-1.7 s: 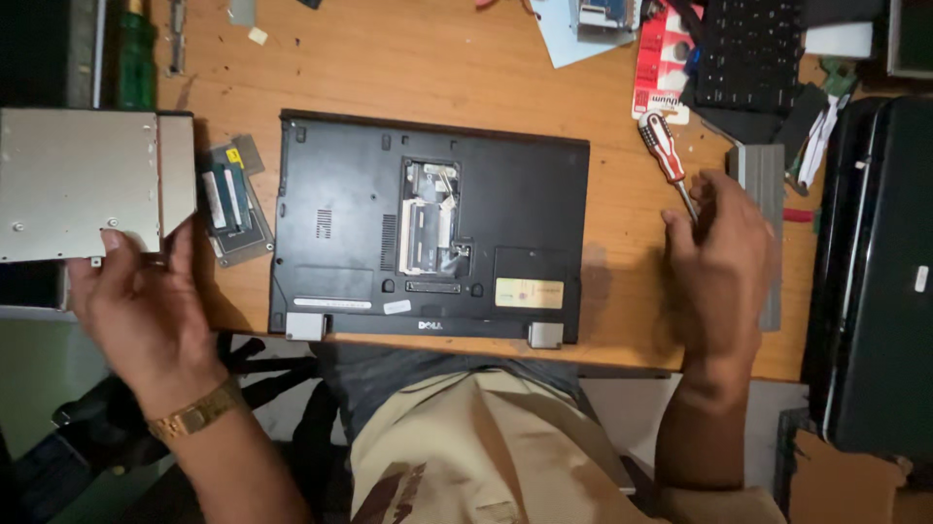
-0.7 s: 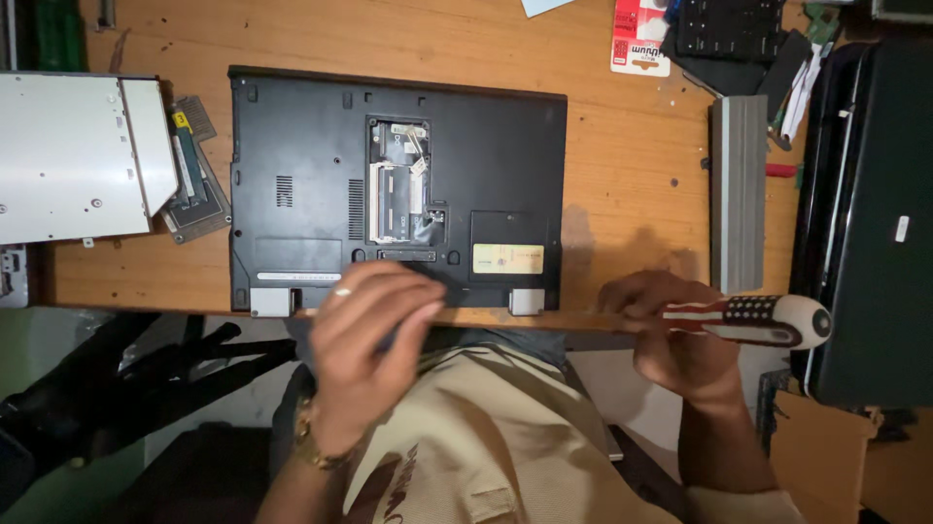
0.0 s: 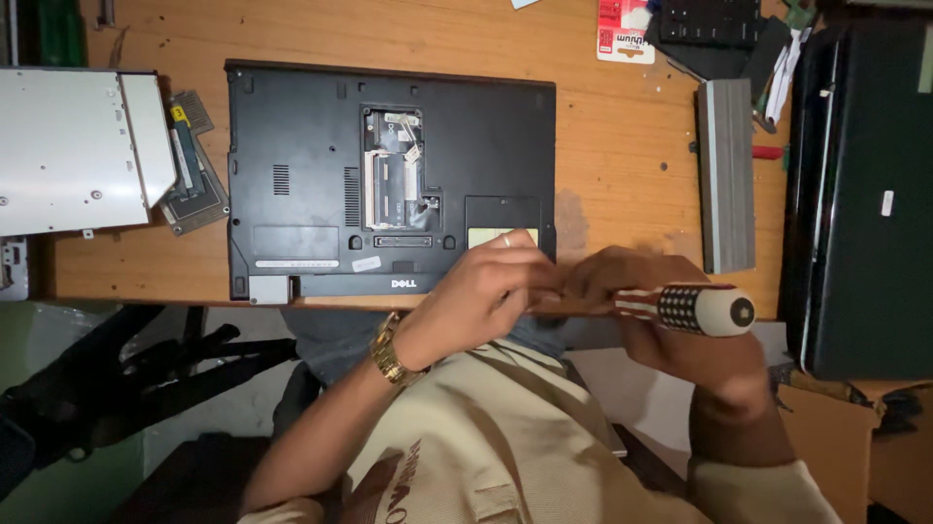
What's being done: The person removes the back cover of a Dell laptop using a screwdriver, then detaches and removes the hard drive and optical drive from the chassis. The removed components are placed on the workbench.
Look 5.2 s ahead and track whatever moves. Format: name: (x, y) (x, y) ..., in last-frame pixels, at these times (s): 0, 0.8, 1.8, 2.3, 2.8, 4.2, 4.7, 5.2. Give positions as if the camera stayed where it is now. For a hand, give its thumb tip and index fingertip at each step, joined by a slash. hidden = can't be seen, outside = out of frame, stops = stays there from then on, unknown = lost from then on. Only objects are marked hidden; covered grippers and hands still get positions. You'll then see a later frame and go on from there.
stars-and-stripes screwdriver: (627, 304) (621, 275) (613, 274) (615, 287) (584, 287) (623, 328) (628, 342) (631, 324)
left hand: (528, 286)/(558, 283) (556, 295)/(556, 282) (558, 298)/(547, 287) (547, 295)/(556, 277) (560, 295)/(540, 282) (538, 308)/(558, 305) (544, 311)/(564, 308) (560, 317)/(564, 290)
right hand: (606, 301)/(599, 294) (632, 291)/(713, 214) (555, 292)/(596, 284) (572, 282)/(566, 291) (541, 295)/(571, 282) (588, 317)/(583, 311) (588, 333)/(587, 317) (599, 313)/(589, 289)

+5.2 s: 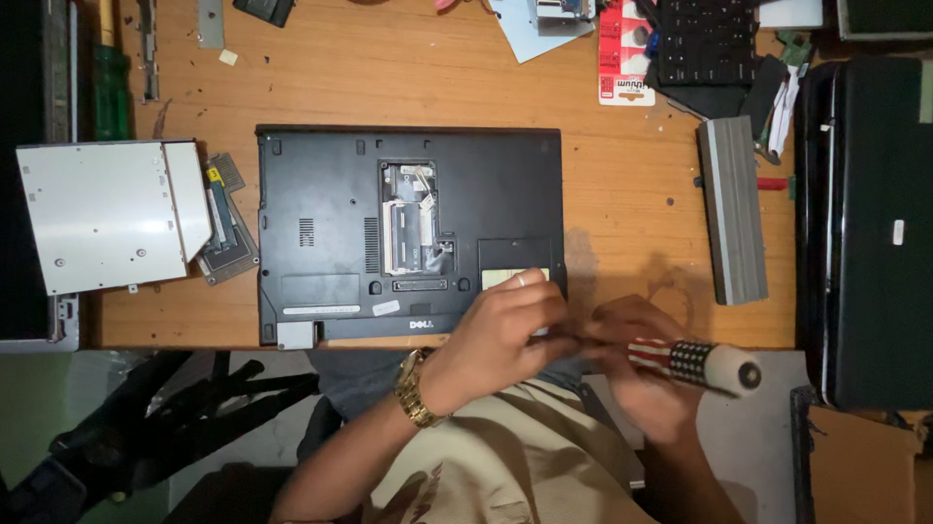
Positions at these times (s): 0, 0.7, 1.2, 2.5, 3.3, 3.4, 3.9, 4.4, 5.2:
stars-and-stripes screwdriver: (641, 354) (799, 290) (706, 230) (270, 325) (228, 413) (208, 414) (139, 422) (104, 337) (156, 378)
left hand: (571, 348)/(574, 322) (520, 317)/(531, 314) (160, 237)/(154, 248) (303, 352)/(253, 339) (272, 365)/(263, 351) (278, 363)/(266, 356) (285, 367)/(252, 358) (280, 356)/(259, 353) (313, 347)/(277, 331)
right hand: (609, 343)/(598, 319) (716, 296)/(723, 277) (629, 237)/(641, 239) (264, 332)/(234, 346) (248, 396)/(206, 400) (224, 393)/(186, 402) (184, 400)/(77, 408) (151, 356)/(98, 318) (214, 406)/(196, 362)

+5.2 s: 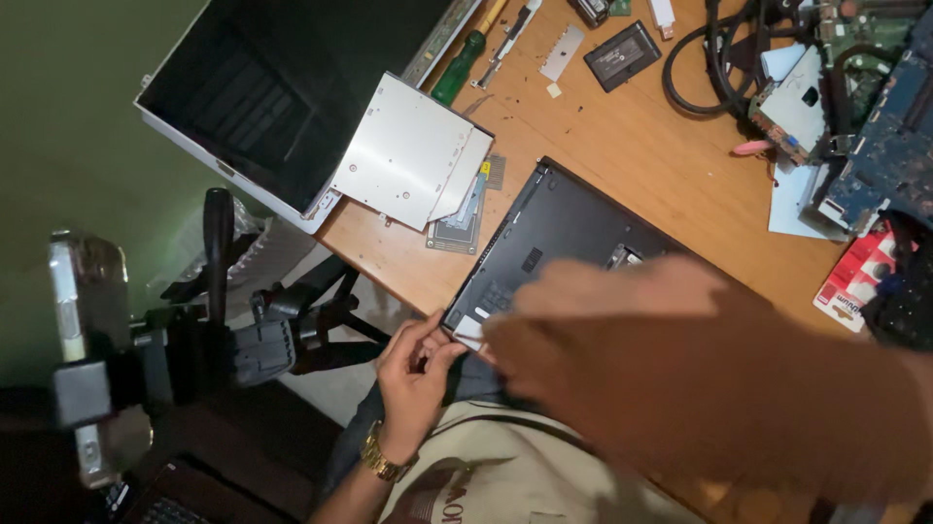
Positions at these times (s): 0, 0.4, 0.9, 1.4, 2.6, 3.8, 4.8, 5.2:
stars-and-stripes screwdriver: (481, 346) (470, 355) (454, 367) (430, 383) (434, 391) (508, 331) (861, 269) (859, 229)
left hand: (458, 342)/(442, 311) (466, 373)/(462, 340) (468, 361)/(455, 336) (455, 348)/(435, 346) (460, 368)/(453, 355) (461, 347)/(448, 312) (457, 202)/(453, 200) (469, 213)/(460, 206)
right hand: (525, 404)/(520, 357) (440, 505)/(429, 454) (472, 402)/(422, 393) (465, 377)/(460, 354) (492, 349)/(439, 373) (502, 361)/(471, 335) (767, 265)/(772, 263) (808, 262)/(791, 268)

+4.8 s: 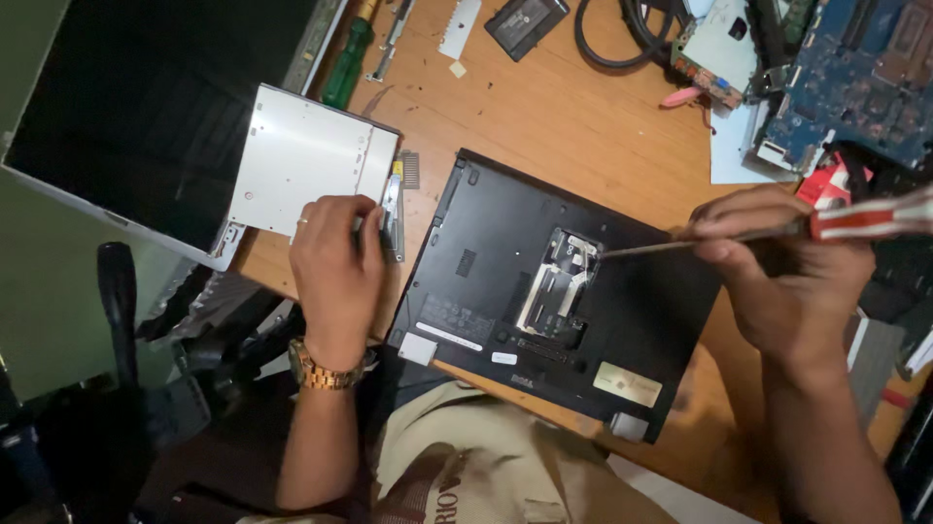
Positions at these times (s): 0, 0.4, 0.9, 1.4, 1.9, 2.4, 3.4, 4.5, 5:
stars-and-stripes screwdriver: (805, 227) (807, 174) (706, 200) (715, 224) outside outside (852, 441) (820, 483) (830, 504)
black Dell laptop: (557, 295) (557, 295) (554, 282) (559, 302) (556, 297) (569, 315) (558, 291) (577, 303) (577, 303)
left hand: (374, 213)/(369, 212) (387, 222)/(375, 218) (443, 295)/(419, 261) (445, 296)/(429, 270) (442, 298)/(431, 273) (450, 293)/(442, 267) (511, 370)/(533, 292) (676, 418)/(705, 413) (686, 414)/(701, 407)
right hand: (705, 233)/(711, 231) (754, 220)/(740, 225) (705, 233)/(685, 235) (714, 257)/(705, 262) (876, 334)/(848, 325) (851, 347)/(844, 336) (775, 412)/(784, 404) (767, 470)/(785, 427) (831, 479)/(784, 450)

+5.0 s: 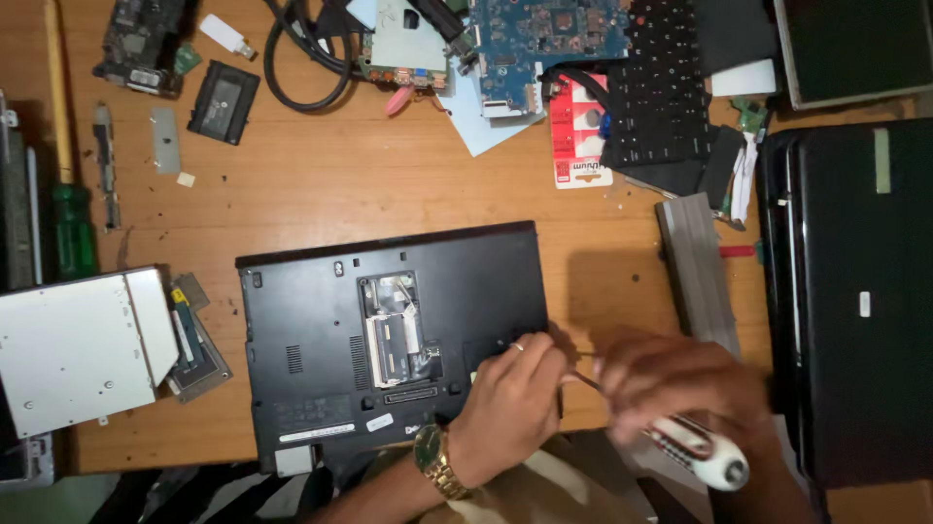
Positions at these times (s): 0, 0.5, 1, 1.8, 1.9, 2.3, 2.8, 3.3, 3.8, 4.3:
stars-and-stripes screwdriver: (656, 425) (641, 390) (616, 397) (603, 405) (605, 413) (632, 400) (636, 403) (638, 396) stops
left hand: (555, 379)/(559, 369) (572, 367)/(557, 371) (551, 369)/(553, 367) (550, 375)/(551, 374) (550, 374)/(550, 373) (571, 378)/(568, 360) (572, 373)/(574, 371) (560, 375)/(572, 359) (569, 380)/(571, 360) (577, 392)/(574, 361)
right hand: (643, 405)/(614, 388) (582, 376)/(586, 363) (574, 393)/(574, 366) (573, 384)/(567, 375) (570, 404)/(565, 379) (579, 373)/(586, 372) (579, 398)/(598, 382) (613, 402)/(608, 371) (608, 383)/(603, 368) (598, 363)/(590, 353)

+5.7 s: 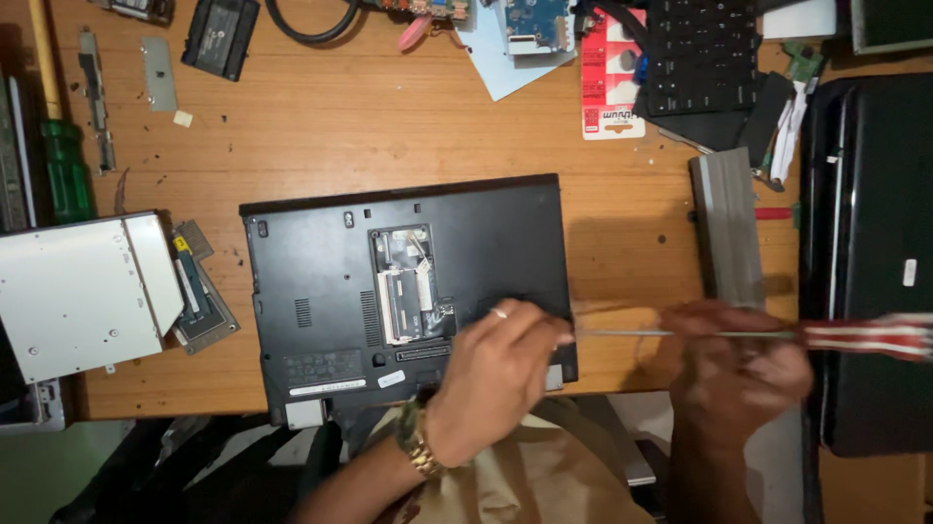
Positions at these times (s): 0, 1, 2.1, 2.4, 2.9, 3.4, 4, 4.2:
stars-and-stripes screwdriver: (799, 336) (775, 283) (649, 342) (620, 329) (663, 340) (592, 343) (535, 324) (539, 319)
left hand: (551, 337)/(559, 328) (253, 294)/(245, 298) (528, 333)/(526, 304) (524, 328)/(547, 307) (513, 429)/(495, 410) (453, 387)/(420, 362) (448, 379)/(420, 355) (447, 378)/(420, 355)
right hand: (715, 326)/(717, 311) (687, 298)/(681, 288) (596, 330)/(584, 330) (627, 398)/(622, 274) (666, 359)/(646, 322) (598, 365)/(684, 382) (593, 350)/(669, 361) (622, 356)/(664, 360)

